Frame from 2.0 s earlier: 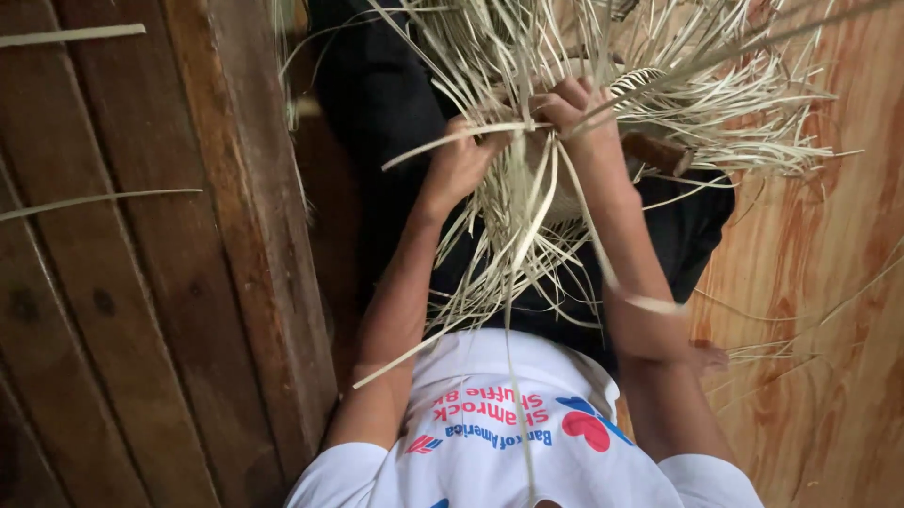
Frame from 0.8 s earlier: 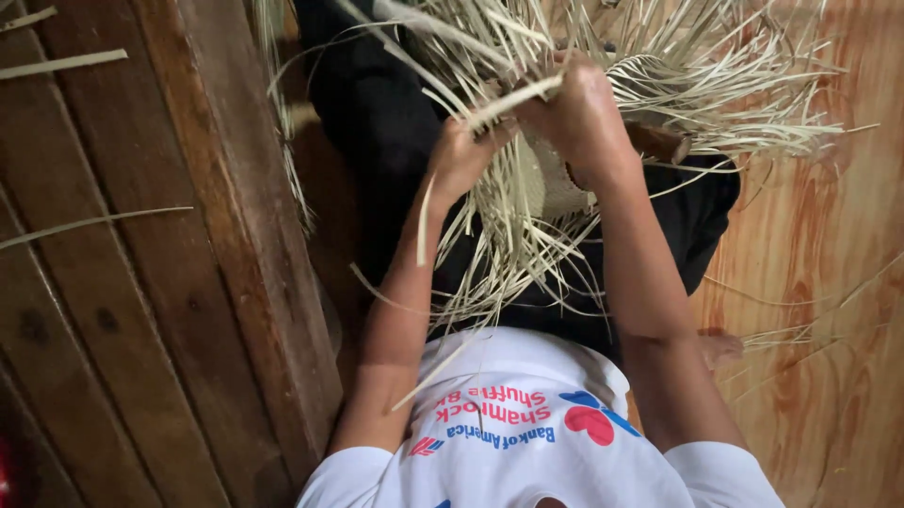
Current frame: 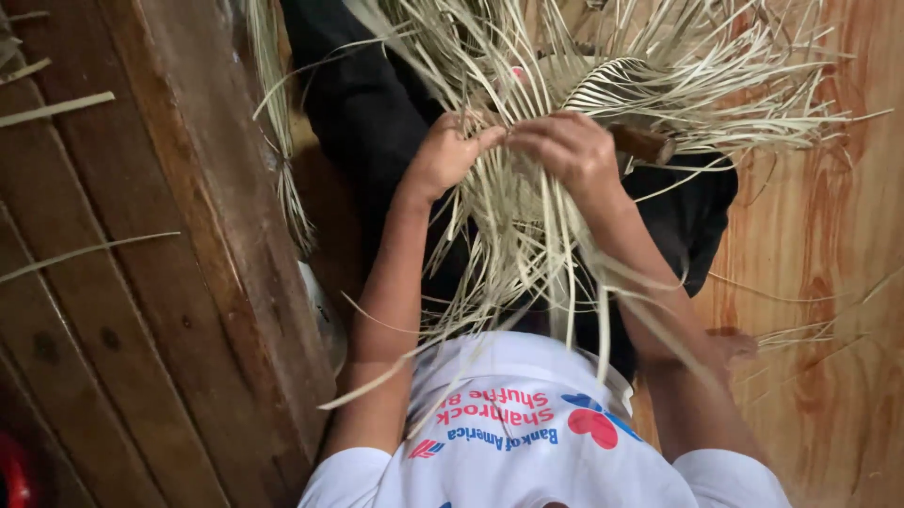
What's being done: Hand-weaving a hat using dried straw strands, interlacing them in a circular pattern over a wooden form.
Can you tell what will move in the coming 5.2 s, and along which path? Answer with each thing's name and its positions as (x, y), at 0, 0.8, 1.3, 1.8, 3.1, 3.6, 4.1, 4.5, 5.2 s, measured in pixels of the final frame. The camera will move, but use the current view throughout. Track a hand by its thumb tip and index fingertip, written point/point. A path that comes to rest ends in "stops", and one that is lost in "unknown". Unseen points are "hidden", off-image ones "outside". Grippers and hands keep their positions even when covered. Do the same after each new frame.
left hand: (519, 124)/(491, 123) (516, 134)/(499, 133) (517, 136)/(506, 122) (512, 128)/(511, 126) (521, 129)/(513, 121) (522, 131)/(518, 121) (524, 127)/(517, 137) (528, 120)/(505, 119) (528, 125)/(518, 121)
right hand: (513, 142)/(509, 140) (512, 178)/(517, 159) (514, 118)/(512, 106) (528, 163)/(521, 153) (528, 155)/(528, 150) (542, 107)/(541, 99) (519, 68)/(528, 70) (543, 123)/(554, 105) (543, 164)/(525, 154)

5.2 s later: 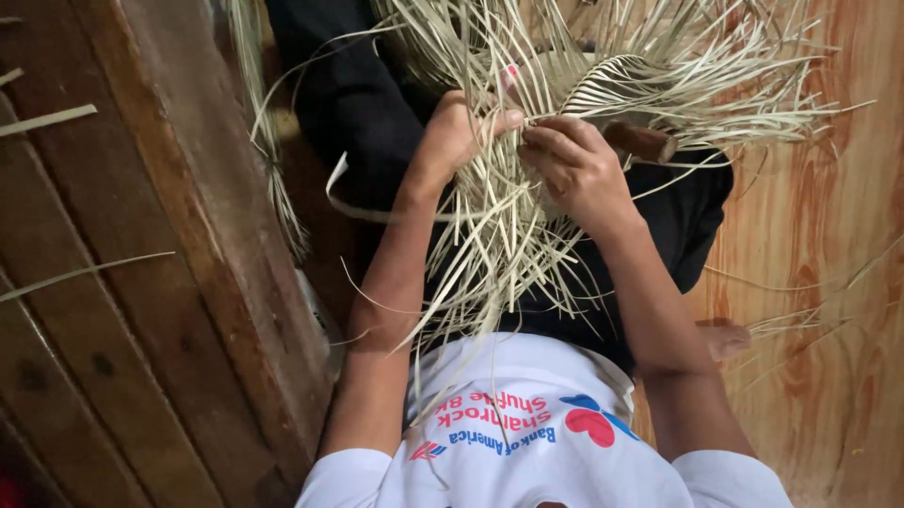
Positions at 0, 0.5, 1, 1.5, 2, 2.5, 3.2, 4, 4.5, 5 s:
partly woven straw hat with loose strands: (542, 119) (551, 121) (551, 119) (567, 121) (566, 127) (555, 125) (555, 130) (563, 122) stops
left hand: (521, 120)/(510, 116) (521, 127)/(516, 118) (521, 117)/(525, 114) (531, 122)/(532, 125) (523, 109)/(541, 102) (494, 125)/(505, 114) (508, 127)/(522, 121) (535, 115)/(534, 119) (539, 125)/(548, 92) (523, 119)/(526, 122)
right hand: (538, 161)/(520, 151) (520, 76)/(523, 70) (540, 126)/(541, 121) (545, 158)/(557, 155) (546, 71)/(552, 66) (545, 120)/(562, 119) (573, 102)/(563, 97) (574, 130)/(590, 120) (581, 104)/(583, 94) (580, 172)/(572, 163)

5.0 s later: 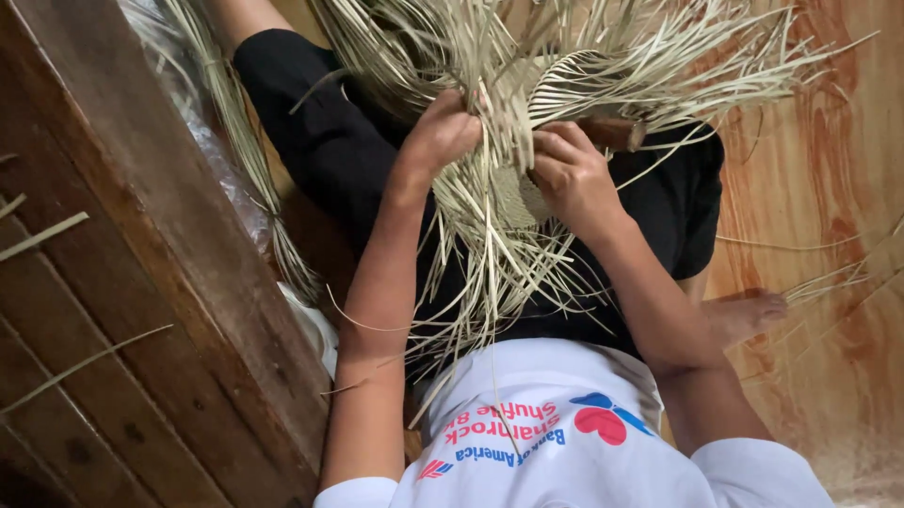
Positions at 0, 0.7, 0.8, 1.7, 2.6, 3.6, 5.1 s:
left hand: (482, 124)/(487, 127) (506, 129)/(485, 136) (493, 127)/(495, 129) (501, 126)/(502, 122) (514, 128)/(503, 128) (518, 135)/(510, 126) (521, 122)/(498, 129)
right hand: (530, 166)/(518, 160) (547, 114)/(552, 79) (543, 102)/(550, 61) (534, 58)/(556, 44) (558, 278)/(549, 287) (569, 128)/(562, 101) (672, 37)/(646, 25)

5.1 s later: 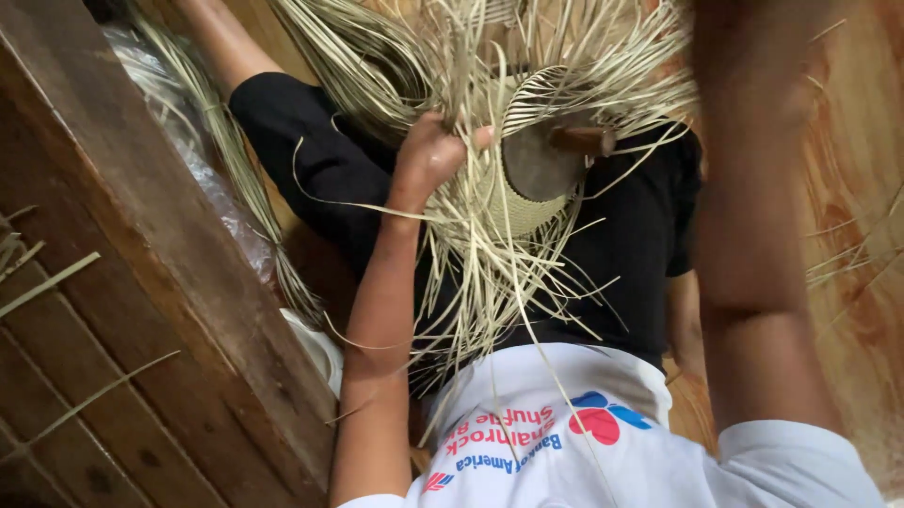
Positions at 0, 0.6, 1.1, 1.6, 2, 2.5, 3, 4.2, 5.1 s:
partly woven straw hat with loose strands: (503, 133) (494, 128) (480, 141) (473, 143) (475, 141) (478, 134) (495, 130) (490, 129) (457, 146)
left hand: (499, 132)/(480, 142) (473, 128)/(442, 142) (478, 117)/(447, 145) (455, 155)/(400, 125) (411, 141)/(425, 162) (419, 119)/(438, 143) (463, 145)/(452, 152) (455, 121)/(478, 124) (325, 147)/(320, 95)
right hand: (622, 39)/(595, 31) (491, 163)/(497, 119) (459, 280)/(450, 278) (525, 205)/(535, 216) (437, 237)/(437, 225) (459, 225)/(441, 223) (463, 227)/(449, 220) (421, 216)/(408, 208) (394, 279)/(383, 270)

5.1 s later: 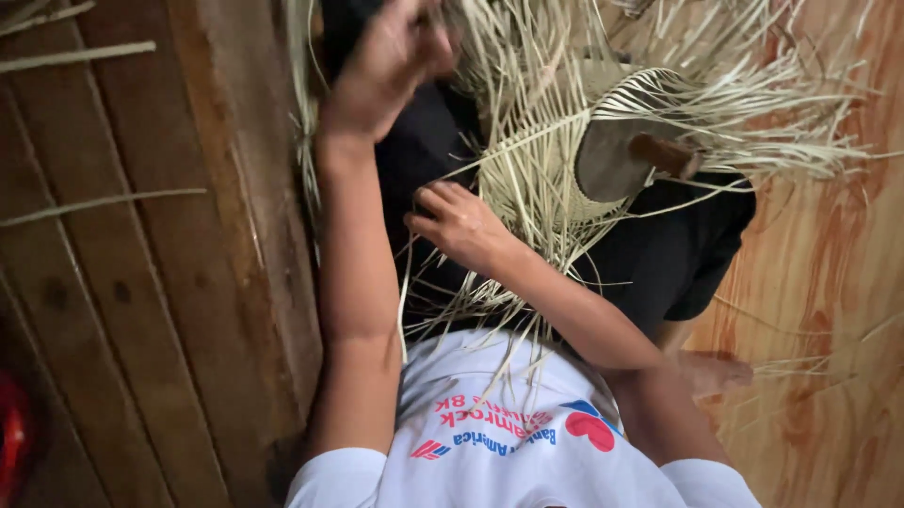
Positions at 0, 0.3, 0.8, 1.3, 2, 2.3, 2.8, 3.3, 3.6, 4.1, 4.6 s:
partly woven straw hat with loose strands: (568, 124) (556, 122) (555, 126) (549, 125) (552, 123) (544, 121) (550, 120) (549, 122) (550, 122) (573, 121) (581, 122)
left hand: (447, 57)/outside (489, 137)/(474, 145) (467, 144)/(466, 138) (462, 143)/(468, 138) (342, 113)/(350, 103) (403, 112)/(409, 103) (466, 131)/(474, 116) (473, 139)/(478, 130) (472, 137)/(478, 135) (478, 144)/(483, 141) (485, 143)/(486, 143)
right hand: (421, 229)/(411, 216) (400, 195)/(412, 211) (405, 223)/(414, 226) (480, 131)/(485, 126) (479, 120)/(488, 114) (483, 121)/(486, 116) (476, 123)/(488, 114) (482, 122)/(487, 114) (485, 121)/(490, 118) (581, 94)/(575, 80) (609, 71)/(635, 41)

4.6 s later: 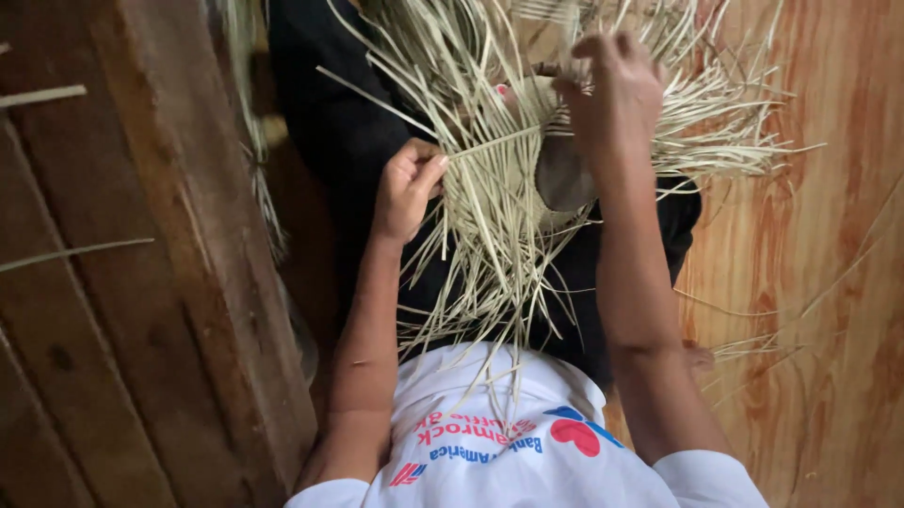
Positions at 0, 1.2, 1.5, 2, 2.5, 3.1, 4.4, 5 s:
partly woven straw hat with loose strands: (534, 138) (506, 141) (506, 144) (502, 149) (497, 152) stops
left hand: (442, 162)/(443, 162) (427, 154)/(428, 153) (430, 157)/(430, 157) (430, 161)/(432, 146) (436, 168)/(436, 161) (432, 169)/(435, 170) (446, 166)/(444, 158) (443, 167)/(439, 167)
right hand: (557, 88)/(580, 59) (506, 157)/(496, 128) (529, 110)/(518, 104) (480, 140)/(475, 140) (459, 173)/(460, 164) (437, 156)/(450, 148) (456, 155)/(454, 151) (448, 153)/(457, 139)

